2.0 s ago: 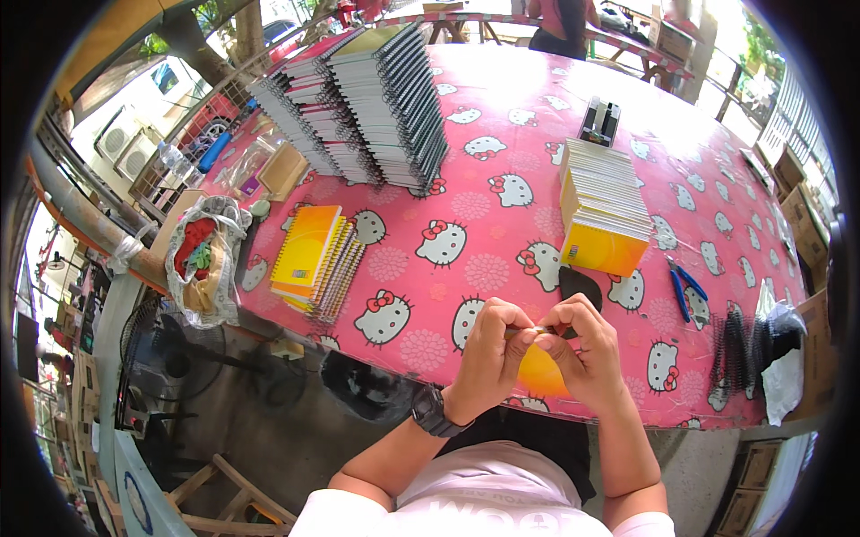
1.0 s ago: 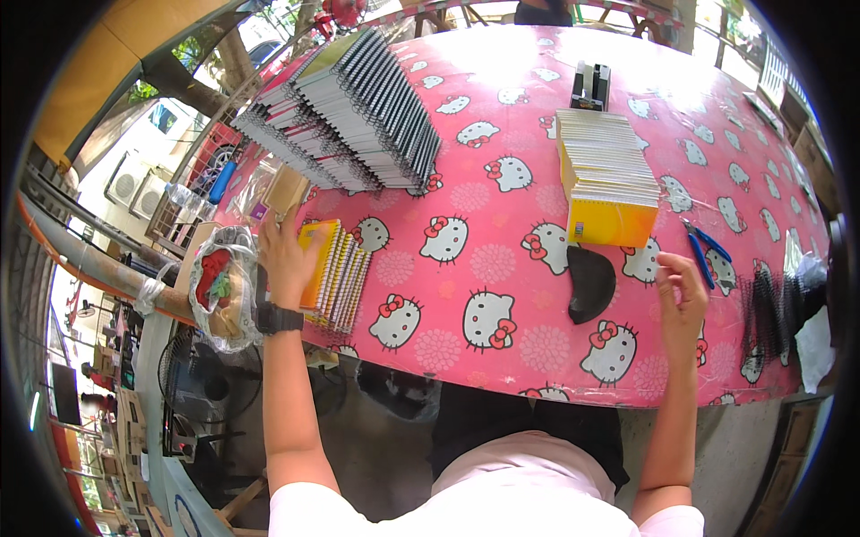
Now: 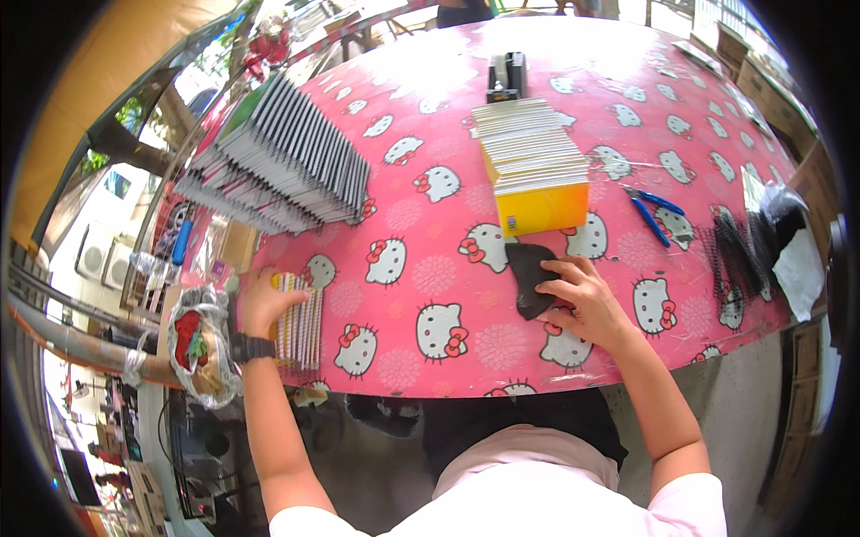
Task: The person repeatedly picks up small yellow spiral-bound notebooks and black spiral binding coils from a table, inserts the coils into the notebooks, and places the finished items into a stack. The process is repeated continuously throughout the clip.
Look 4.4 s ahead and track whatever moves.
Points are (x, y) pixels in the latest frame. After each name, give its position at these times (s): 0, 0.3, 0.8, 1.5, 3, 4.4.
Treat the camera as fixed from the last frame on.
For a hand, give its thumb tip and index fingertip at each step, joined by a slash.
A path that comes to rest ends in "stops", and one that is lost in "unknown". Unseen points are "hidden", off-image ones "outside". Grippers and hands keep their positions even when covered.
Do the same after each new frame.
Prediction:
small yellow notebook: (543, 209) (543, 209) (547, 201) (511, 244) (488, 248) (501, 255)
black curved rubber pad: (533, 278) (606, 260) stops
black spiral binding coil: hidden hidden hidden (721, 254) hidden (593, 246)
left hand: (307, 297)/(276, 269) (389, 237)/(376, 208) (542, 183)/(549, 174) (522, 249)/(543, 229) (508, 237)/(510, 229) (528, 252)/(527, 240)
right hand: (546, 320)/(543, 290) (602, 304)/(611, 279) (630, 281)/(637, 267) (736, 215)/(736, 209) (525, 334)/(533, 323) (589, 252)/(579, 233)

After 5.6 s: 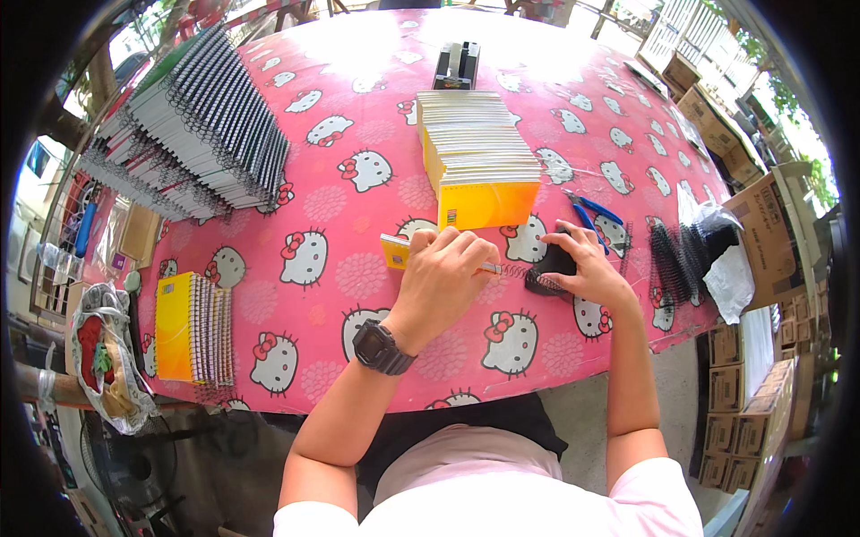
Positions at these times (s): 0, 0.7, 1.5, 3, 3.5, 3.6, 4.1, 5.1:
small yellow notebook: (433, 258) (473, 278) (477, 275) (493, 273) (501, 271) (509, 269) (512, 276) (495, 283)
black curved rubber pad: (551, 270) (551, 279) (505, 260) (527, 254) (506, 243) (511, 237) (574, 264) (574, 264)
black spiral binding coil: (521, 273) (551, 321) (530, 295) (520, 281) (513, 273) (514, 264) (525, 265) (503, 254)
left hand: (498, 275)/(490, 261) (495, 294)/(481, 280) (494, 289)/(490, 221) (466, 248)/(467, 222) (463, 250)/(470, 219) (469, 252)/(478, 224) (479, 253)/(485, 241) (481, 256)/(484, 246)
right hand: (542, 284)/(545, 239) (600, 289)/(525, 278) (505, 264)/(501, 262) (547, 251)/(517, 243) (524, 242)/(505, 235) (531, 236)/(516, 233) (583, 265)/(595, 240) (480, 262)/(498, 246)

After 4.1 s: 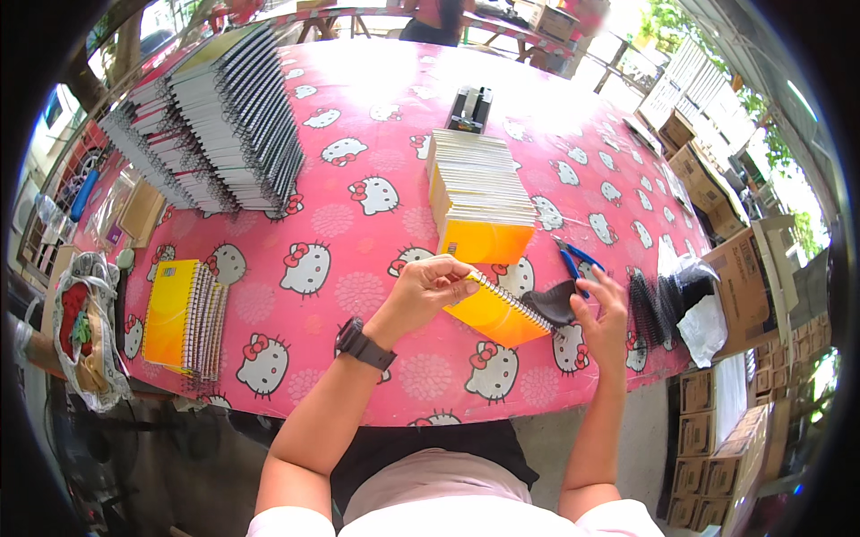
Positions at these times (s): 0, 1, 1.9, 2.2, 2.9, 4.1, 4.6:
small yellow notebook: (497, 310) (482, 315) (183, 283) (170, 316) (168, 298) (163, 307) (163, 307)
small yellow notebook: (485, 242) (485, 242) (485, 242) (485, 242) (485, 242) (471, 251) (452, 283)
black spiral binding coil: (512, 299) (495, 287) hidden hidden hidden hidden hidden
left hand: (471, 285)/(478, 275) (475, 287)/(478, 278) (127, 320)/(119, 297) (140, 351)/(130, 350) (192, 328)/(153, 306) (460, 240)/(479, 228) (456, 289)/(487, 270)
right hand: (564, 304)/(577, 283) (474, 292)/(490, 280) (535, 256)/(531, 247) (520, 265)/(517, 263) (513, 276)/(511, 273) (599, 282)/(605, 258) (513, 253)/(525, 225)

